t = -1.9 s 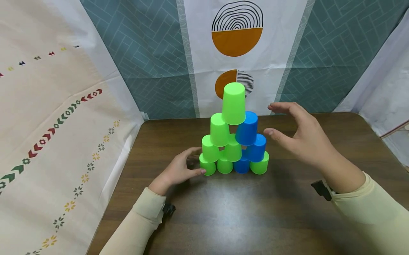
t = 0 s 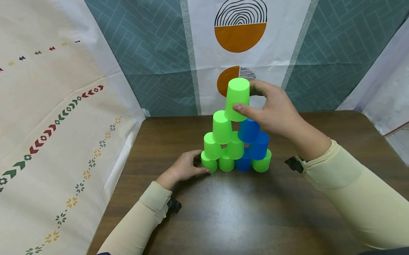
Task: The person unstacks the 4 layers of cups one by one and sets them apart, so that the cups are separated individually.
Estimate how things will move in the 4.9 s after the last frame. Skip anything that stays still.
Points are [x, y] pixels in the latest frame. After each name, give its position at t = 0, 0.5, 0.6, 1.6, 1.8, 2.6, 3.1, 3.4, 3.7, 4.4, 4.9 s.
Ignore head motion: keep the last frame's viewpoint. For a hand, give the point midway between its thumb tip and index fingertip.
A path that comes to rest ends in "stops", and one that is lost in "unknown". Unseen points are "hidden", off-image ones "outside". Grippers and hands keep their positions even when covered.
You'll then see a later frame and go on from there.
green plastic cup: [238, 99] [267, 88] [274, 87] [349, 116] [350, 118] [354, 121] [366, 119] stops
right hand: [235, 97] [265, 85] [273, 85] [347, 117] [349, 120] [352, 125] [354, 104] [330, 99] [302, 103] [264, 117] [252, 120]

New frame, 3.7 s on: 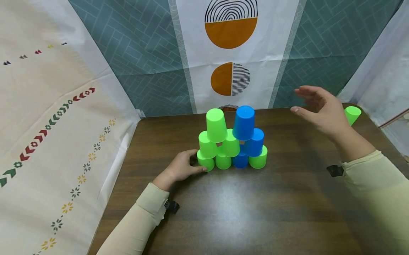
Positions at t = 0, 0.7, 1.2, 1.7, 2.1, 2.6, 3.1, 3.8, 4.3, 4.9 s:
blue plastic cup: [244, 123] [244, 123] [244, 123] [244, 123] [247, 121] [275, 109] [309, 111] [342, 127] [358, 134] [363, 137]
right hand: [296, 99] [257, 115] [245, 118] [242, 121] [246, 118] [272, 107] [306, 110] [346, 123] [362, 132] [367, 134]

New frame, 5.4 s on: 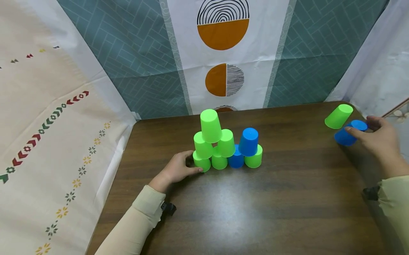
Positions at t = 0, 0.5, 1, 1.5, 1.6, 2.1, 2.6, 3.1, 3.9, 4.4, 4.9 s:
green plastic cup: [211, 126] [211, 126] [211, 126] [211, 126] [211, 126] [211, 125] [212, 124] [239, 114] [292, 108] [307, 109] [312, 113]
right hand: [360, 122] [321, 100] [256, 112] [222, 121] [217, 122] [206, 123] [208, 122] [238, 111] [292, 104] [308, 104] [316, 107]

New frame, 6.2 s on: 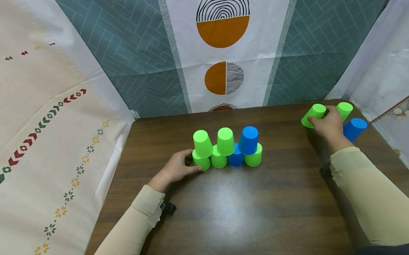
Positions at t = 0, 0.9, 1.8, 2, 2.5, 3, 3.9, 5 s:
blue plastic cup: [249, 140] [249, 140] [249, 140] [249, 140] [248, 142] [248, 141] [274, 126] [314, 127]

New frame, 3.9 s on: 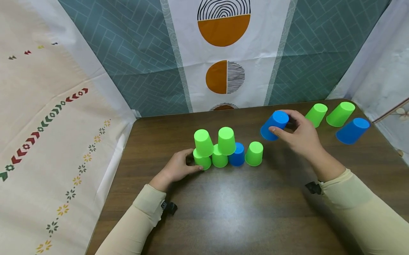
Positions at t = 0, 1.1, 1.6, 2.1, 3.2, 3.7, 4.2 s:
blue plastic cup: [274, 125] [315, 127] [322, 128] stops
right hand: [273, 121] [318, 119] [326, 120] [327, 122] [327, 115] [293, 113] [255, 124]

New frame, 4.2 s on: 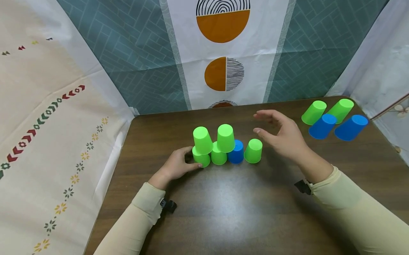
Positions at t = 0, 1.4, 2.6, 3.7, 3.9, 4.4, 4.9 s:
green plastic cup: [226, 138] [226, 138] [242, 129] [301, 125] [313, 126] [340, 132] [355, 138]
right hand: [254, 122] [222, 134] [241, 126] [303, 121] [316, 122] [342, 127] [361, 135]

